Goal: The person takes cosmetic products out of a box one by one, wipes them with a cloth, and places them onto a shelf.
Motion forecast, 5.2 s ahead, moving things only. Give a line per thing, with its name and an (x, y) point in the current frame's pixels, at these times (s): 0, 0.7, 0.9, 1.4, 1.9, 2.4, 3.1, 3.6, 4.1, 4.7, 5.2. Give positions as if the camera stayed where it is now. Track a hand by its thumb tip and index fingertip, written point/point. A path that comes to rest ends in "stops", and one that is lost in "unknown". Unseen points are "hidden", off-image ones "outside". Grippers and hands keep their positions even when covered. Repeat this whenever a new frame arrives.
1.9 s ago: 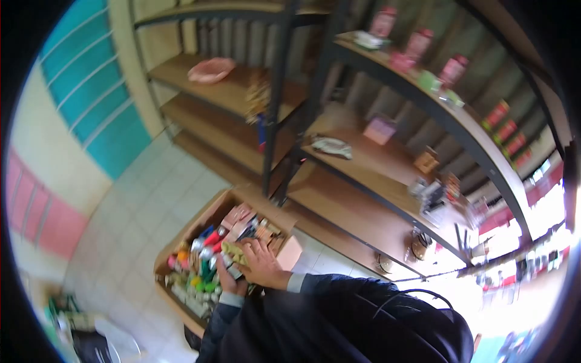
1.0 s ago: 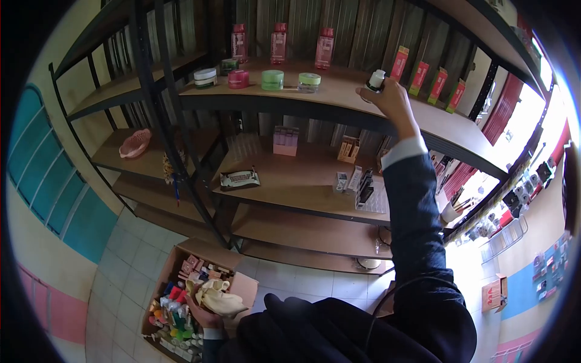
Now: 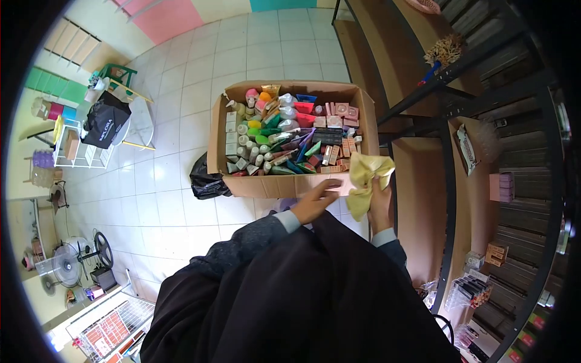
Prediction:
yellow cloth: (367, 180) (368, 149) (368, 148) (363, 138) (356, 147) (356, 149) (355, 149) (352, 144) (354, 147) (366, 155) (375, 160)
left hand: (336, 195)/(340, 183) (244, 168)/(242, 165) (241, 169)/(239, 164) (255, 174)/(249, 167) (258, 179)/(255, 165) (256, 175)/(253, 166) (227, 125)/(224, 123) (225, 138)/(224, 133) (259, 117)/(259, 107) (289, 144)/(300, 130) (305, 139)/(309, 123)
right hand: (376, 174)/(372, 172) (370, 141)/(376, 140) (368, 140)/(377, 140) (352, 147)/(361, 134) (348, 155)/(356, 147) (350, 155)/(358, 149) (349, 158)/(357, 150) (347, 152)/(355, 145) (352, 149)/(360, 147) (371, 143)/(376, 149) (392, 150)/(390, 153)

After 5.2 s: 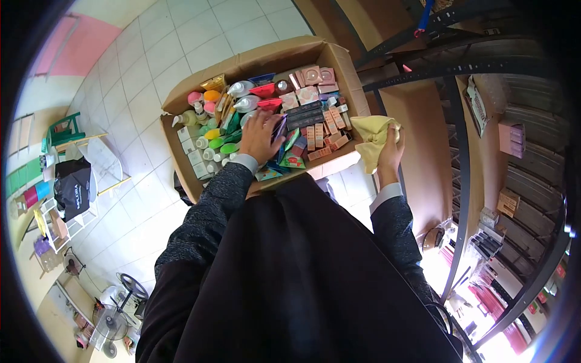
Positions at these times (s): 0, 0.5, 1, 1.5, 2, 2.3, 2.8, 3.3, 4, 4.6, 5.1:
yellow cloth: (372, 138) (345, 103) (285, 117) (263, 127) (259, 125) (261, 126) (262, 127) (265, 130) (323, 182) (373, 217) (404, 271)
small white and mint carton: hidden hidden hidden hidden hidden hidden hidden hidden (261, 198) (335, 226) (373, 269)
left hand: (278, 137)/(276, 116) (303, 184)/(297, 165) (246, 190)/(229, 176) unknown
right hand: (392, 125)/(389, 123) (355, 101)/(353, 87) (287, 132)/(283, 125) (253, 161)/(237, 139) (254, 158)/(238, 138) (256, 159)/(239, 138) (257, 157)/(243, 137) (259, 145)/(254, 125) (302, 220)/(291, 216) (371, 225)/(371, 213) (388, 282)/(389, 288)

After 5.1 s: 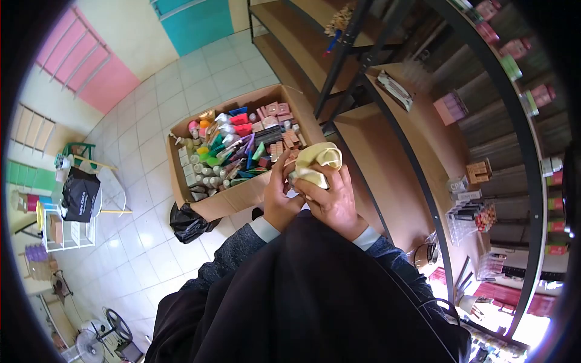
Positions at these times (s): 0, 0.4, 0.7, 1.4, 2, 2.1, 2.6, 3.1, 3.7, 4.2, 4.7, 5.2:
yellow cloth: (315, 164) (384, 165) (375, 156) (379, 125) (446, 147) (449, 147) (479, 181) (477, 193) (473, 191) (505, 248) (494, 255) (494, 255)
small white and mint carton: (294, 179) (334, 189) (339, 174) (344, 132) (406, 133) (414, 136) (453, 161) (472, 179) (491, 180) (550, 141) (546, 150) (546, 154)
left hand: (312, 190)/(287, 150) (339, 200)/(323, 156) (341, 188)/(335, 140) (342, 146)/(354, 99) (403, 158)/(410, 118) (411, 161)/(418, 121) (445, 182)/(455, 143) (467, 200)/(471, 156) (493, 186)/(485, 163) (546, 146)/(549, 129) (540, 153)/(543, 139) (539, 151)/(543, 141)
right hand: (313, 191)/(304, 180) (365, 178)/(370, 168) (358, 177)/(359, 168) (361, 144)/(364, 129) (427, 153)/(438, 146) (426, 157)/(436, 149) (458, 193)/(467, 183) (477, 193)/(482, 186) (453, 202)/(468, 196) (501, 254)/(505, 252) (492, 262)/(496, 260) (491, 260)/(496, 258)

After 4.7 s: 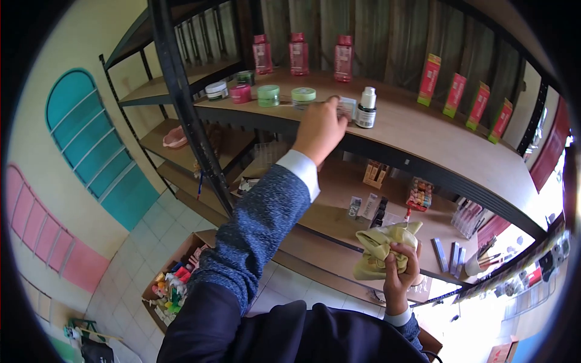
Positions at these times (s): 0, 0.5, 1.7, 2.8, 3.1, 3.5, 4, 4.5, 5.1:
yellow cloth: (384, 248) (383, 248) (380, 252) (392, 258) (410, 234) (289, 241) (284, 254) (285, 254) (271, 255)
small dark bottle with white pump: (367, 110) (367, 110) (367, 110) (367, 110) (367, 110) (367, 110) (413, 121) (406, 117) (402, 114)
small white and mint carton: (345, 108) (353, 107) (371, 115) stops
left hand: (345, 117)/(338, 102) (346, 115)/(344, 101) (369, 120)/(372, 101) (378, 112)/(382, 87) (404, 241)/(408, 187) (287, 246)/(282, 225) (281, 260)/(274, 236) (285, 262)/(277, 239) (271, 261)/(264, 242)
right hand: (389, 255)/(392, 249) (385, 254)/(389, 247) (383, 258)/(386, 252) (392, 264)/(398, 255) (411, 239)/(427, 222) (426, 129)/(436, 109) (404, 138)/(415, 107) (402, 132)/(414, 102) (420, 116)/(443, 99)

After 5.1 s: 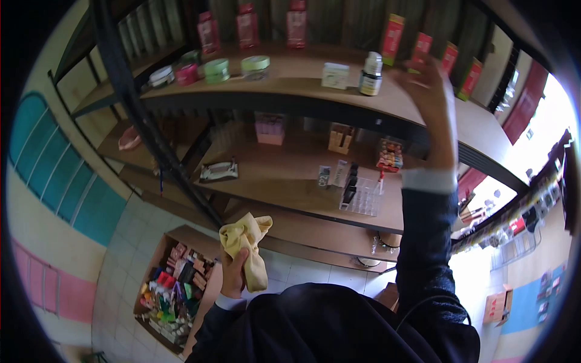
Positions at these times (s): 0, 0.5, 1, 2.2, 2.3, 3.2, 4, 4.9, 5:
yellow cloth: (245, 243) (206, 267) (198, 272) (213, 272) (215, 272) (217, 273) (218, 274) (142, 277) (145, 289)
large white lotion pump bottle with pink label: hidden (169, 295) (169, 295) (169, 295) (169, 295) (169, 295) (170, 294) (121, 283) (136, 290)
left hand: (247, 250)/(235, 231) (203, 269)/(203, 258) (194, 306)/(194, 296) (201, 295)/(199, 292) (195, 294)/(193, 291) (181, 295)/(177, 293) (168, 296)/(165, 294) (95, 268)/(98, 263) (108, 261)/(113, 258)
right hand: (389, 72)/(412, 54) (204, 271)/(205, 254) (192, 257)/(195, 262) (209, 257)/(209, 264) (211, 256)/(212, 263) (215, 257)/(213, 264) (215, 258)/(214, 267) (136, 263)/(134, 264) (134, 281)/(136, 274)

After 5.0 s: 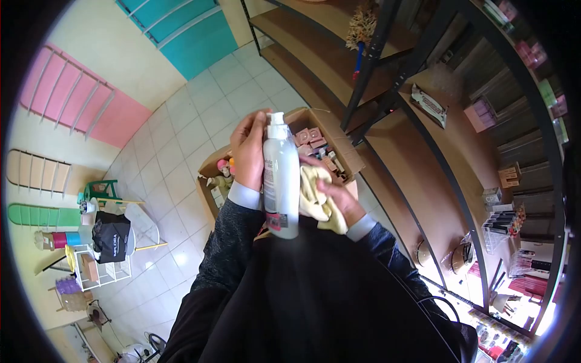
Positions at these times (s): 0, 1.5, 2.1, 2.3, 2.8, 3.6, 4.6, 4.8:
yellow cloth: (319, 195) (383, 188) (395, 222) (408, 226) (397, 238) (418, 247) (367, 244) (352, 237)
large white lotion pump bottle with pink label: (281, 179) (341, 219) (360, 230) (367, 226) (372, 229) (368, 205) (361, 208) (350, 207)
left hand: (259, 114)/(268, 113) (323, 209)/(340, 192) (333, 226)/(360, 206) (367, 226)/(361, 210) (402, 244)/(361, 215) (403, 222)/(358, 196) (371, 226)/(349, 196) (350, 216)/(338, 192)
right hand: (319, 181)/(298, 157) (377, 205)/(378, 184) (390, 232)/(392, 201) (403, 221)/(400, 201) (391, 220)/(380, 215) (408, 242)/(405, 208) (354, 234)/(362, 209) (341, 223)/(345, 210)

